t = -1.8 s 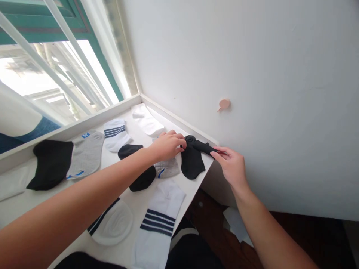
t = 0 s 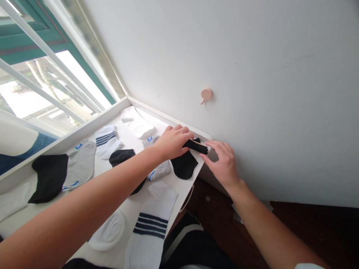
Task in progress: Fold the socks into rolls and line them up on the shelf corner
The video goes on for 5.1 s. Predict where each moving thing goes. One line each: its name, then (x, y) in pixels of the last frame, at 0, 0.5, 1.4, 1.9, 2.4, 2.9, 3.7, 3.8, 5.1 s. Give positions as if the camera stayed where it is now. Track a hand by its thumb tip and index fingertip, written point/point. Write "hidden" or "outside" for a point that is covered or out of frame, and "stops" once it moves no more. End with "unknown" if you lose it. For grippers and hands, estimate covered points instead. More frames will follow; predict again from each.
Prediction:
black ankle sock: (84, 265) (84, 265) outside outside outside outside outside stops
left hand: (187, 148)/(192, 140) (164, 146)/(165, 141) outside outside outside outside outside outside outside
right hand: (202, 153)/(204, 145) (199, 152)/(201, 145) outside outside outside outside outside outside unknown

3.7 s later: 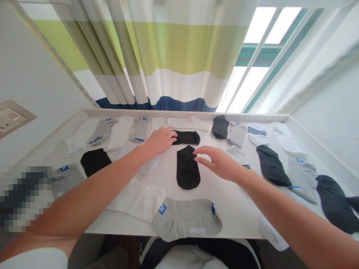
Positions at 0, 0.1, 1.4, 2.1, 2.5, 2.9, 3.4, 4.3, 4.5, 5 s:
black ankle sock: (186, 137) (185, 138) (200, 161) (195, 169) (192, 164) (192, 164) (191, 165) stops
left hand: (176, 140)/(177, 139) (174, 135)/(173, 134) (191, 144)/(190, 137) (195, 151)/(192, 145) (191, 147)/(190, 145) (191, 148)/(190, 146) (191, 149)/(189, 147) (182, 153)/(178, 150) (178, 154)/(177, 154) (178, 153)/(179, 153)
right hand: (195, 160)/(192, 157) (198, 145)/(196, 146) (212, 176)/(213, 176) (206, 189)/(204, 189) (202, 178)/(205, 184) (202, 177)/(206, 182) (200, 177)/(205, 182) (203, 168)/(215, 183) (201, 175)/(207, 181) (203, 194)/(196, 188)

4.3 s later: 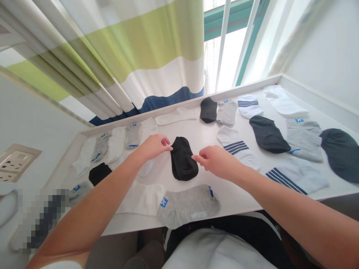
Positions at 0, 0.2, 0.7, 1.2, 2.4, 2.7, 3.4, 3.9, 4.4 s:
black ankle sock: (177, 170) (177, 170) (178, 165) (177, 164) (179, 162) stops
left hand: (172, 148)/(169, 146) (169, 149)/(169, 150) (169, 149)/(171, 149) (168, 146)/(169, 147) (174, 147)/(173, 146) (174, 143)/(173, 145) (184, 140)/(181, 137) (177, 145)/(175, 144) (176, 146)/(174, 144)
right hand: (192, 157)/(206, 168) (194, 164)/(202, 168) (198, 181)/(191, 177) (190, 176)/(189, 179) (189, 192)/(177, 176) (187, 194)/(175, 176) (185, 190)/(175, 173) (182, 138)/(183, 136) (182, 138)/(182, 137)

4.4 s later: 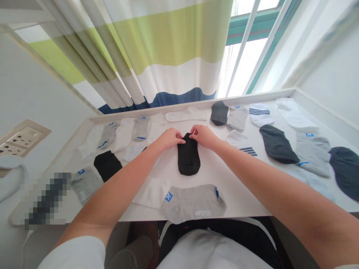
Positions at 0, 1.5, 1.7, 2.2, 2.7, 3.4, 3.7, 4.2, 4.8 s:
black ankle sock: (188, 158) (191, 156) (191, 156) (191, 156) (191, 156) (192, 153) (190, 154) (190, 152) (191, 150)
left hand: (185, 143)/(183, 141) (184, 158)/(181, 150) (184, 158)/(181, 150) (184, 158)/(183, 149) (186, 160)/(183, 150) (188, 164)/(190, 167) (190, 170)/(191, 167) (189, 170)/(190, 167) (194, 173)/(193, 166)
right hand: (191, 136)/(191, 135) (196, 149)/(193, 144) (196, 152)/(193, 144) (197, 153)/(191, 145) (197, 156)/(190, 145) (198, 156)/(192, 146) (199, 156)/(198, 161) (201, 168)/(201, 170) (201, 166)/(200, 168)

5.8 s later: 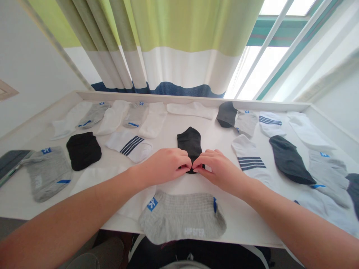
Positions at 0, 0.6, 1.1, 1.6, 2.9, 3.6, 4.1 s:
left hand: (187, 168)/(188, 171) (189, 174)/(187, 170) (187, 168)/(186, 169) (187, 167)/(186, 165) (188, 164)/(186, 165) (186, 164)/(187, 161) (188, 161)/(188, 162)
right hand: (195, 168)/(193, 172) (195, 168)/(194, 171) (196, 171)/(194, 167) (194, 166)/(194, 169) (195, 165)/(192, 163) stops

